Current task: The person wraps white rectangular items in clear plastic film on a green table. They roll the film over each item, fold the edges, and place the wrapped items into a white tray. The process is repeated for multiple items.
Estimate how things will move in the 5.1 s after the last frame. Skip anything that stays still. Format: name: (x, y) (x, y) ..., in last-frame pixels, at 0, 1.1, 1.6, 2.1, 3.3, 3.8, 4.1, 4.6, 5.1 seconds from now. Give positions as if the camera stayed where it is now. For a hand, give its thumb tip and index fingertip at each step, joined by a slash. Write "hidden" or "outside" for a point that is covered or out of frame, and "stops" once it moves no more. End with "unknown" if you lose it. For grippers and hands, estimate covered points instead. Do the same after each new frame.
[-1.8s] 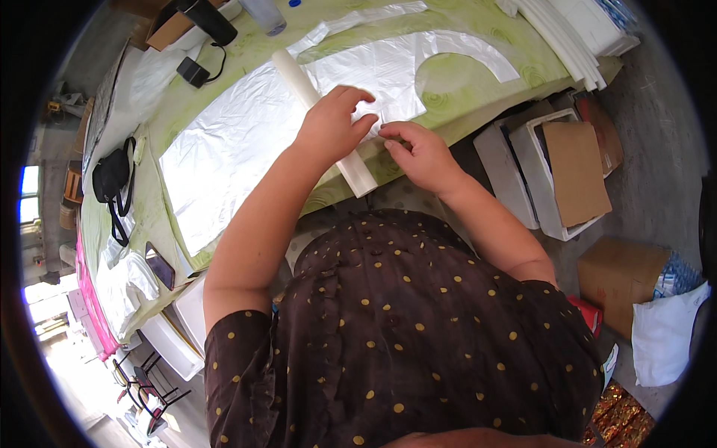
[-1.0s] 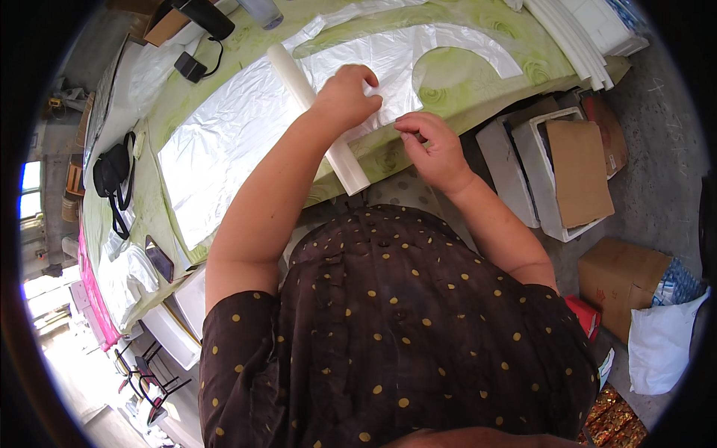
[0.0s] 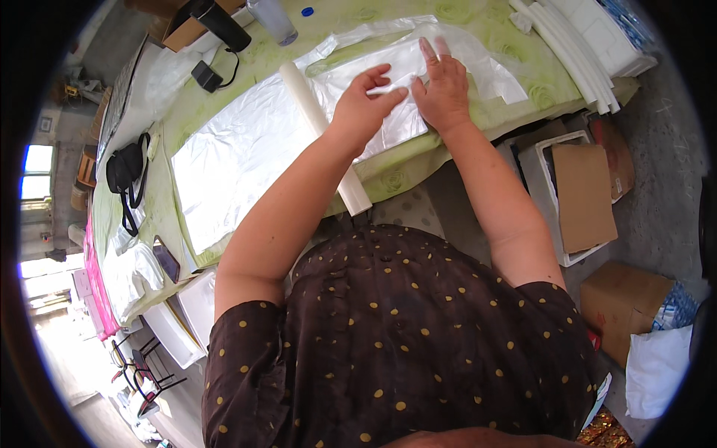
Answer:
white rolling tube: (325, 132) (325, 132) (318, 139) (306, 147) (290, 159) (277, 159) (264, 171) (216, 202) (223, 195)
thin translucent plastic sheet: (342, 90) (305, 130) (295, 135) (279, 136) (260, 150) (239, 164) (239, 167) (201, 193) (207, 184)
left hand: (405, 91)/(386, 68) (216, 157)/(212, 151) (306, 151)/(297, 129) (297, 146)/(294, 131) (289, 172)/(284, 150) (254, 176)/(263, 151) (247, 192)/(246, 182) (206, 227)/(199, 209) (248, 193)/(220, 175)
right hand: (415, 77)/(423, 40) (439, 67)/(446, 48) (331, 178)/(319, 166) (329, 156)/(319, 139) (313, 84)/(312, 61) (269, 198)/(256, 191) (310, 205)/(295, 204) (347, 217)/(333, 216) (346, 218)/(333, 218)

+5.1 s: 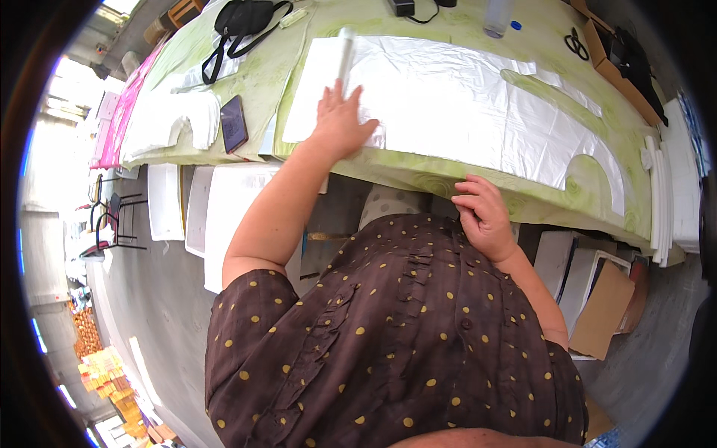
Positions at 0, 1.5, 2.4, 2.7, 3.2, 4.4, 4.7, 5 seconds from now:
white rolling tube: (334, 106) (357, 111) (304, 106) (282, 102) (404, 113) (476, 159) (476, 163) (503, 229)
thin translucent plastic sheet: (338, 84) (357, 93) (308, 83) (289, 79) (402, 87) (471, 136) (470, 142) (463, 136)
left hand: (374, 122)/(355, 87) (344, 95)/(338, 78) (309, 106)/(295, 82) (295, 103)/(276, 87) (398, 98)/(415, 97) (434, 68)/(429, 70) (435, 72)/(433, 75) (437, 74)/(430, 73)
right hand: (463, 208)/(458, 200) (460, 203)/(456, 198) (459, 207)/(455, 202) (460, 205)/(456, 200) (409, 198)/(427, 137) (495, 230)/(497, 185) (491, 238)/(496, 195) (512, 318)/(514, 279)

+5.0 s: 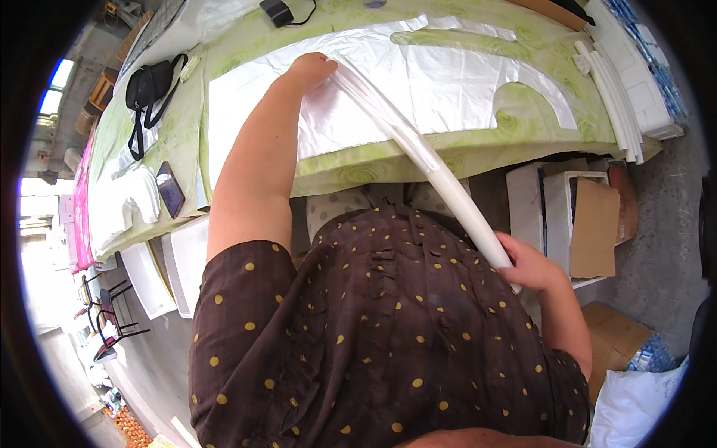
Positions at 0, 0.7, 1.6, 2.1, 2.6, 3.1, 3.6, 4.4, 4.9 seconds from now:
white rolling tube: (450, 190) (504, 190) (434, 69) stops
thin translucent plastic sheet: (383, 114) (396, 133) (379, 149) (371, 110) (368, 114) (384, 146) (390, 132) (381, 110) (384, 113)
left hand: (333, 66)/(329, 68) (399, 163)/(414, 115) (370, 162)/(384, 144) (370, 147)/(332, 97) (395, 151)/(381, 103) (380, 178)/(394, 134) (374, 146)/(378, 126) (369, 117)/(363, 111) unknown
right hand: (496, 273)/(483, 234) (524, 259)/(522, 231) (441, 137)/(434, 103) (391, 123)/(399, 112) (390, 118)/(399, 112) (404, 152)/(408, 142) (411, 137)/(404, 127) (397, 113)/(408, 118) (398, 111)/(400, 97)

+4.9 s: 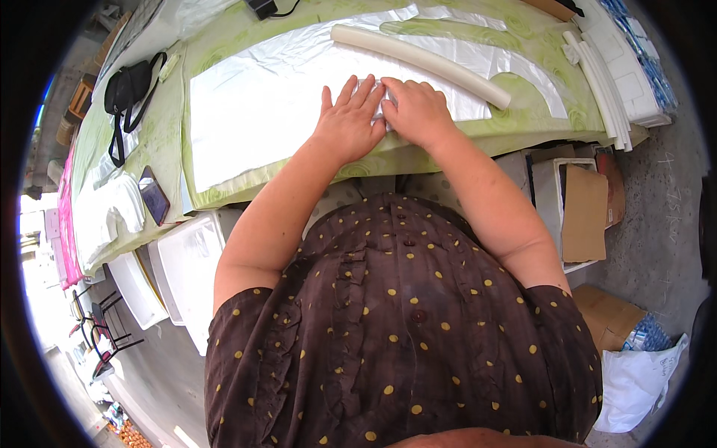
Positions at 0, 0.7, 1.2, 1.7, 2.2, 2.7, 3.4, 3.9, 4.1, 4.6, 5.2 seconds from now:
white rolling tube: (426, 59) (426, 59) (426, 59) (426, 59) (412, 54) (401, 85) (378, 95) stops
thin translucent plastic sheet: (376, 104) (359, 172) (362, 172) (169, 163) stops
thin translucent plastic sheet: (336, 74) (336, 74) (336, 74) (336, 74) (336, 74) (336, 74) (400, 66) (399, 61) (407, 55) (424, 54) (362, 76)
right hand: (389, 102)/(389, 88) (374, 169)/(369, 142) (373, 151)/(376, 138) (376, 164)/(374, 155) (461, 99)/(457, 77) (412, 135)/(422, 98) (451, 151)/(445, 137) (460, 126)/(458, 112) (467, 79)/(468, 58) (475, 71)/(487, 46) (504, 63)/(503, 60)

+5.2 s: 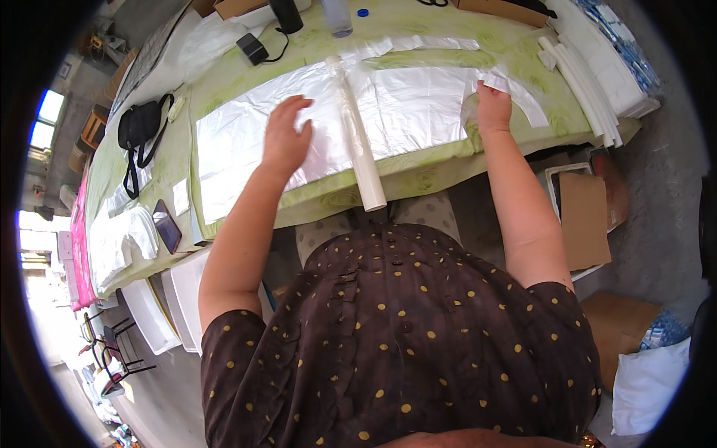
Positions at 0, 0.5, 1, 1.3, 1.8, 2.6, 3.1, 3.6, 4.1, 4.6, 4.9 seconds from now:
white rolling tube: (356, 131) (357, 131) (330, 139) (320, 142) (319, 142) (310, 143) (297, 149) (237, 169) (204, 187) (280, 145) (322, 148)
thin translucent plastic sheet: (347, 114) (347, 116) (338, 120) (332, 130) (328, 127) (316, 127) (298, 125) (244, 144) (206, 161) (280, 122) (326, 130)
left hand: (307, 124)/(306, 104) (339, 145)/(340, 124) (341, 136)/(338, 123) (330, 157)/(328, 137) (328, 155)/(328, 135) (315, 164)/(314, 148) (327, 155)/(323, 132) (266, 165)/(250, 142) (218, 168)/(189, 161) (263, 126)/(279, 122) (318, 122)/(305, 103)
right hand: (479, 82)/(478, 79) (372, 159)/(362, 144) (376, 129)/(372, 114) (355, 100)/(354, 78) (347, 84)/(346, 58) (305, 180)/(293, 157) (317, 226)/(306, 216) (361, 215)/(352, 210) (375, 211)/(367, 206) (329, 220)/(318, 170) (351, 206)/(340, 164)

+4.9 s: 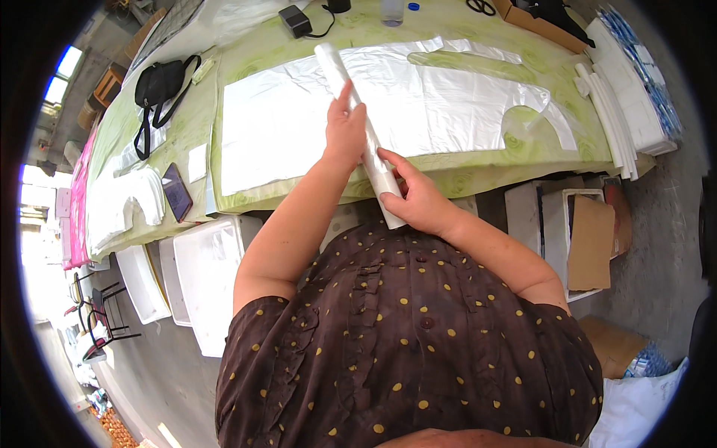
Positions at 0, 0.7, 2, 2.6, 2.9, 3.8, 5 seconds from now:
white rolling tube: (363, 132) (408, 150) (469, 165) (433, 88) (447, 95) stops
thin translucent plastic sheet: (355, 115) (397, 135) (410, 156) (402, 166) (408, 181) (393, 132) (399, 175)
left hand: (360, 105)/(347, 84) (355, 74)/(349, 80) (403, 186)/(422, 150) (388, 183)/(418, 162) (392, 181)/(414, 161) (382, 164)/(364, 123) (377, 176)/(391, 157)
right hand: (384, 196)/(378, 151) (441, 216)/(435, 172) (510, 232)/(513, 205) (464, 144)/(459, 108) (425, 190)/(406, 169) (403, 138)/(407, 142) (427, 178)/(415, 164)

